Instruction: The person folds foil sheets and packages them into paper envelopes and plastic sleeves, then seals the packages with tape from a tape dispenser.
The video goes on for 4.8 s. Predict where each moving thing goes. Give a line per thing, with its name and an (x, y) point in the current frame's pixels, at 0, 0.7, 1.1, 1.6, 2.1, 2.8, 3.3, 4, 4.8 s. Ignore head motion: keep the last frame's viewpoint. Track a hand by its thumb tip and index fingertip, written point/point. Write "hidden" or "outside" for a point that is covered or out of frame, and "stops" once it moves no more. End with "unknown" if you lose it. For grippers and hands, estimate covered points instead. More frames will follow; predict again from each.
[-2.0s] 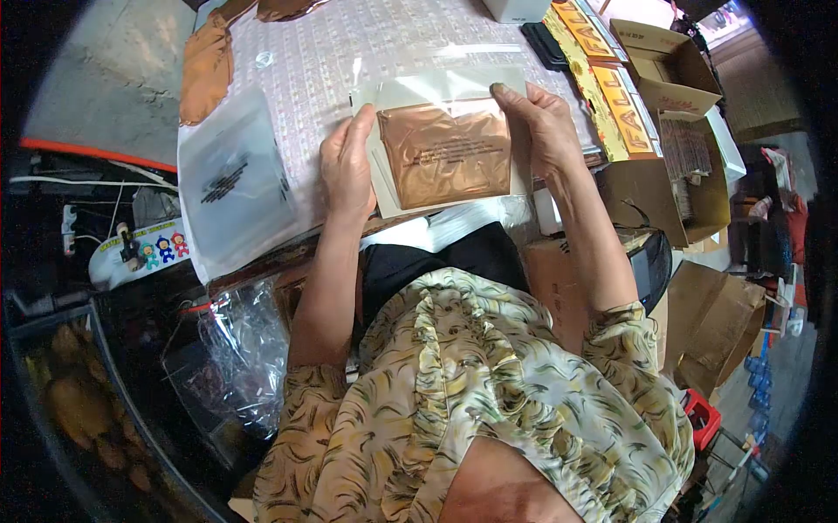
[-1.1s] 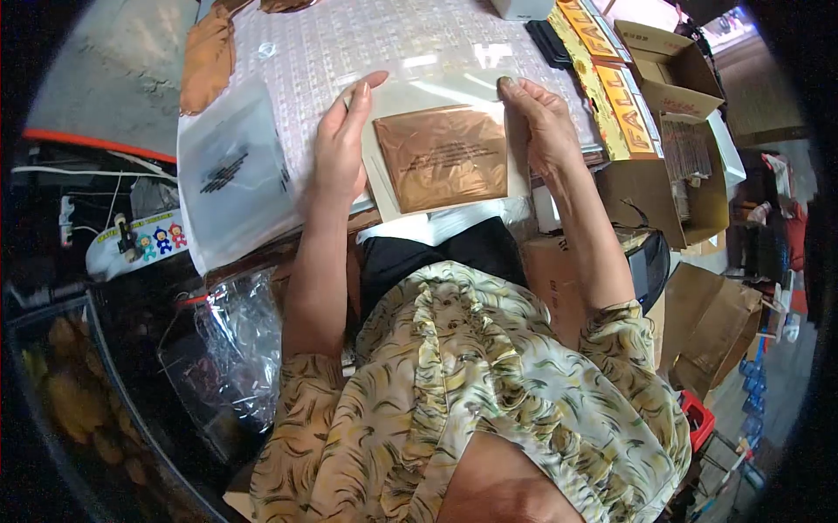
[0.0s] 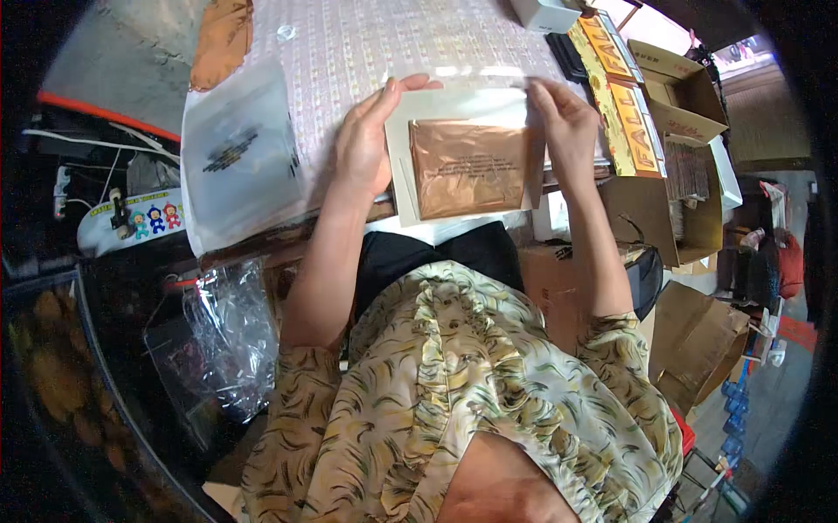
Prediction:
clear sleeve with card and folded copper foil: (466, 157) (473, 189) (480, 162) (411, 112) (413, 112) (431, 119) (435, 127) stops
thin adhesive backing strip: hidden (472, 106) (581, 51) (565, 225) hidden hidden hidden hidden hidden
left hand: (391, 79)/(426, 80) (461, 116)/(478, 110) (409, 79)/(445, 77) (327, 52)/(360, 44) (324, 51)/(357, 43) (354, 53)/(378, 50) (373, 83)/(384, 73) (361, 100)/(385, 84) (402, 70)/(389, 70)
right hand: (532, 88)/(529, 77) (480, 116)/(474, 91) (621, 43)/(597, 35) (566, 249)/(561, 226) (580, 232)/(592, 223) (479, 60)/(468, 49) (474, 76)/(469, 72) (486, 90)/(463, 66) (474, 105)/(482, 71)

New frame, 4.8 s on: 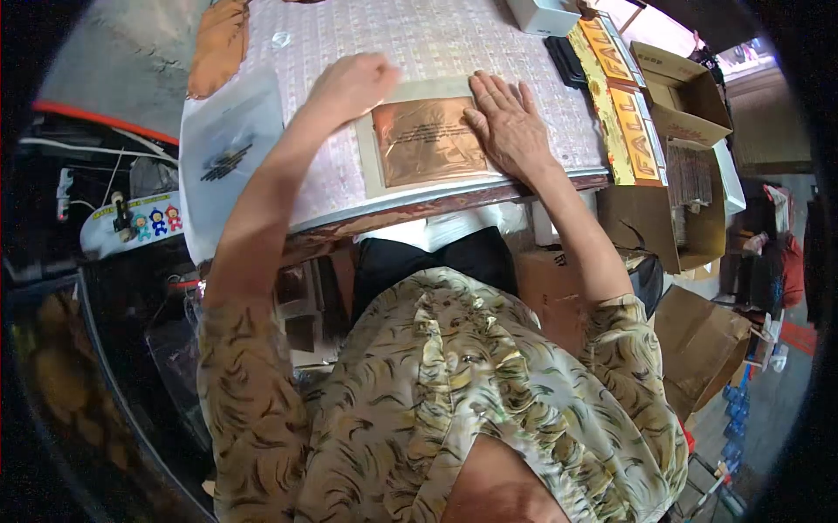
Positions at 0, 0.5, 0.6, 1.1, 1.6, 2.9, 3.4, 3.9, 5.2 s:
clear sleeve with card and folded copper foil: (427, 136) (428, 138) (424, 139) (276, 279) (266, 354) hidden hidden hidden hidden
left hand: (395, 78)/(383, 78) (414, 84)/(388, 88) (371, 97)/(358, 103) (179, 323)/(182, 299) (300, 383)/(298, 382) (212, 77)/(214, 64) outside outside outside
right hand: (469, 113)/(477, 78) (474, 66)/(469, 72) (480, 55)/(475, 61) (238, 117)/(237, 107) (350, 251)/(347, 251) (304, 59)/(186, 107) (382, 23)/(370, 23) outside outside

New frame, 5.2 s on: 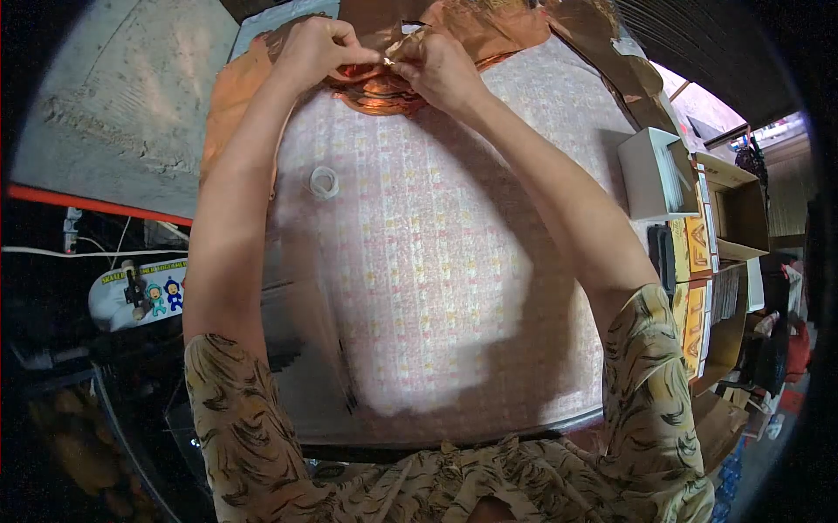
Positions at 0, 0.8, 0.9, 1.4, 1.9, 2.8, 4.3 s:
copper foil letter A balloon: (426, 39) (410, 15) (427, 11) (498, 5) (512, 178) (509, 318) (475, 305)
left hand: (373, 54)/(351, 56) (413, 51)/(413, 44) (420, 46)/(406, 33) (462, 48)/(436, 6) (457, 37)/(422, 22) (457, 256)/(422, 187) (319, 180)/(304, 179)
right hand: (393, 66)/(397, 59) (420, 13)/(420, 18) outside/(417, 9) outside/(523, 12) (562, 329)/(555, 323) (532, 358)/(550, 301) (482, 331)/(496, 281)

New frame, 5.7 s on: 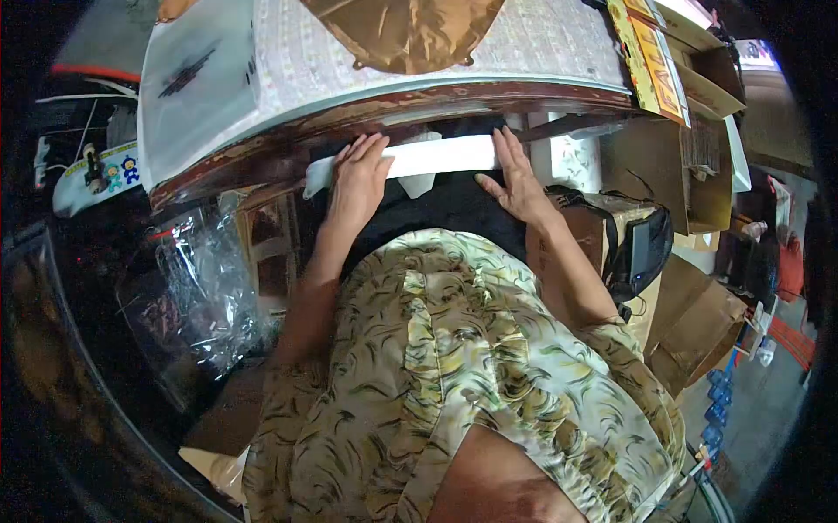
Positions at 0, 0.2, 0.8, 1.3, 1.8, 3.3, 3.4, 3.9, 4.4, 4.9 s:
thin white ribbon strand: hidden hidden hidden (412, 146) (414, 147) (432, 127) (460, 86) (484, 48) (505, 42) (528, 46)
bundle of white ribbons: (416, 158) (416, 159) (416, 158) (407, 163) (405, 163) (450, 153) stops
left hand: (390, 160)/(383, 140) (402, 144)/(396, 144) (406, 144)/(405, 140) (407, 149)/(404, 144) (410, 154)/(405, 149) (456, 169)/(441, 91) (495, 161)/(476, 56) (476, 45)/(472, 43) (498, 45)/(495, 44) (523, 85)/(521, 106)
right hand: (482, 178)/(497, 131) (481, 175)/(499, 133) (451, 146)/(444, 137) (420, 150)/(423, 144) (422, 145)/(423, 144) (446, 134)/(443, 133) (485, 101)/(478, 100) (559, 33)/(541, 13) (518, 56)/(505, 66) (554, 22)/(529, 11)

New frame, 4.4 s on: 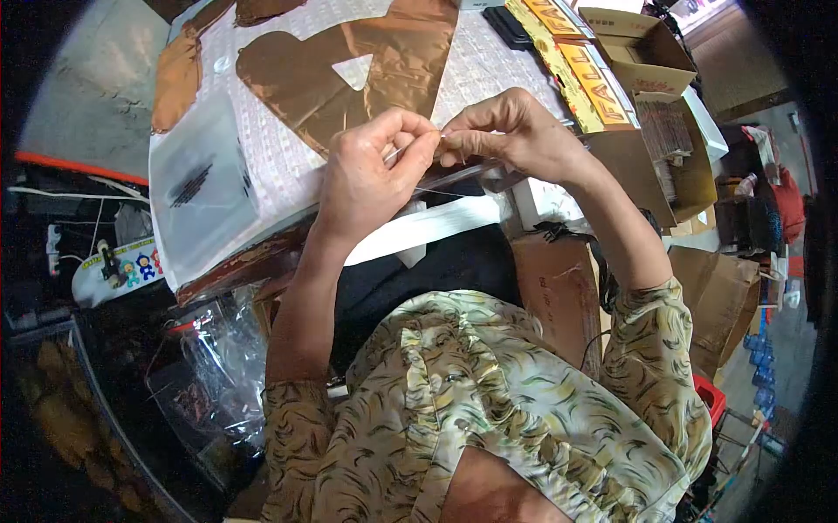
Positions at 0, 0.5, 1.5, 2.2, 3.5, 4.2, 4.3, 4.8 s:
thin white ribbon strand: (436, 133) (453, 133) (494, 158) (543, 220) (513, 165) (455, 173) (445, 155) (422, 148)
left hand: (430, 139)/(429, 137) (458, 165)/(464, 181) (463, 204)/(467, 223) (478, 232)/(480, 237) (465, 200)/(471, 222) (424, 171)/(436, 194) (425, 168)/(440, 186) (398, 163)/(436, 167)
right hand: (447, 145)/(442, 152) (464, 108)/(444, 105) (536, 190)/(482, 163) (582, 235)/(527, 208) (522, 218)/(488, 178) (454, 195)/(443, 183) (456, 179)/(431, 173) (440, 172)/(416, 151)

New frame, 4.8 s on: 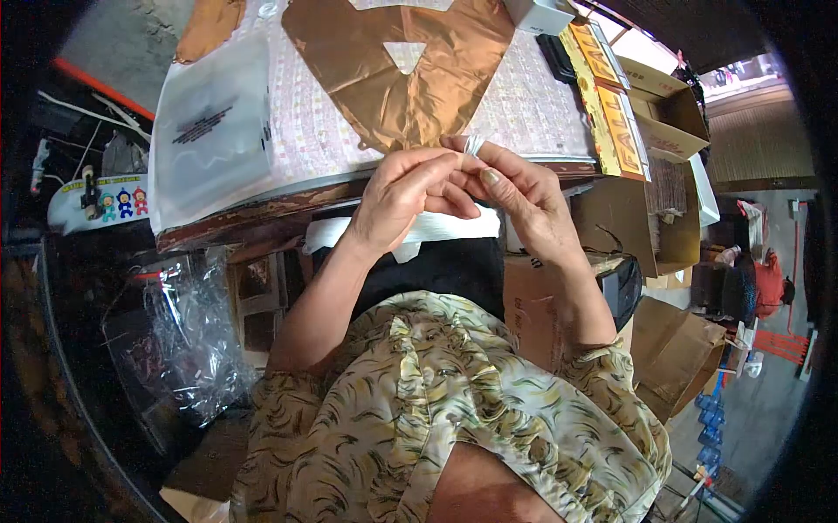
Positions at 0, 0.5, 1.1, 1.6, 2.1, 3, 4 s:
thin white ribbon strand: (471, 148) (470, 163) (459, 172) (456, 174) (452, 187) (436, 139) outside
left hand: (447, 155)/(477, 169) (452, 171)/(457, 148) (464, 191)/(457, 156) (458, 198)/(444, 169) (444, 210)/(436, 193) (413, 140)/(409, 133) outside
right hand: (485, 175)/(461, 149) (479, 173)/(462, 178) (464, 186)/(461, 198) (463, 192)/(457, 192) (459, 195)/(454, 201) (502, 99)/(476, 104) (547, 122)/(542, 116)

